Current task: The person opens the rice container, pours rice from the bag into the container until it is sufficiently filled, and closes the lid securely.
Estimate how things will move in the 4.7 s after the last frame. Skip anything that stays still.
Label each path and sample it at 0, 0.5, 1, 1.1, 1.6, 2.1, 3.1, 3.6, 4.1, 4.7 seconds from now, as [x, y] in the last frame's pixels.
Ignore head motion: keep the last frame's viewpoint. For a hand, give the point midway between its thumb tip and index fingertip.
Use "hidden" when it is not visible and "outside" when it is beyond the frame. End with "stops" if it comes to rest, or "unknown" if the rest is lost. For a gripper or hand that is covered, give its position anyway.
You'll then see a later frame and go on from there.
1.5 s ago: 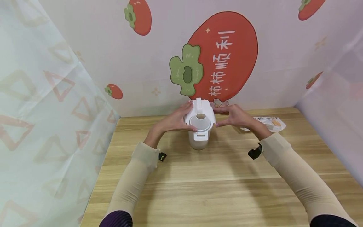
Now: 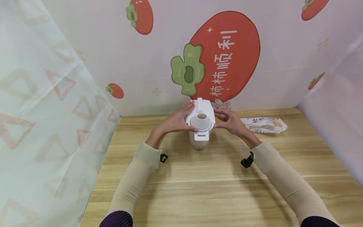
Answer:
left hand: [196, 117] [196, 117] [196, 117] [196, 117] [197, 118] [202, 121] [195, 117] [187, 114] [184, 111] [190, 113]
right hand: [214, 118] [213, 119] [213, 119] [214, 118] [212, 106] [205, 100] [213, 103] [218, 109] [218, 112] [216, 111]

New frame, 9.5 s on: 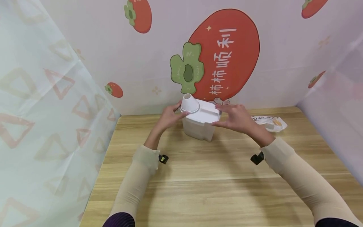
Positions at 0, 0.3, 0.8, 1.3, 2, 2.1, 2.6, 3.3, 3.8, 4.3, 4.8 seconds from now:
left hand: [186, 106] [185, 105] [187, 109] [190, 112] [189, 107] [189, 106] [189, 107] [194, 114] stops
right hand: [214, 117] [213, 119] [218, 118] [215, 117] [210, 123] [209, 123] [206, 124] [210, 120] stops

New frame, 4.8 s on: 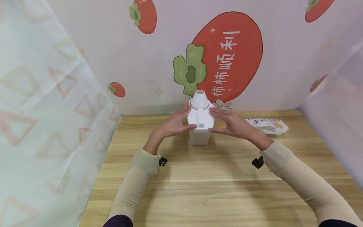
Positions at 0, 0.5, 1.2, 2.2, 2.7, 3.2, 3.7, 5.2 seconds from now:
right hand: [211, 122] [215, 114] [214, 114] [213, 114] [213, 114] [213, 113] [213, 112] [209, 104]

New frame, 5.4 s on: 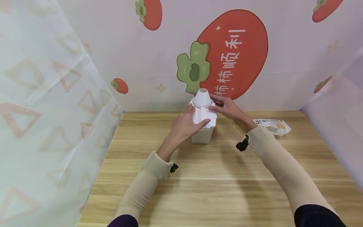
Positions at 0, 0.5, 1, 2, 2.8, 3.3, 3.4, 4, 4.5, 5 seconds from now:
left hand: [202, 112] [202, 112] [198, 112] [191, 110] [198, 112] [197, 113] unknown
right hand: [209, 101] [209, 101] [213, 104] [220, 109] [217, 108] [216, 112] [216, 112] [220, 114] [225, 114] [224, 114]

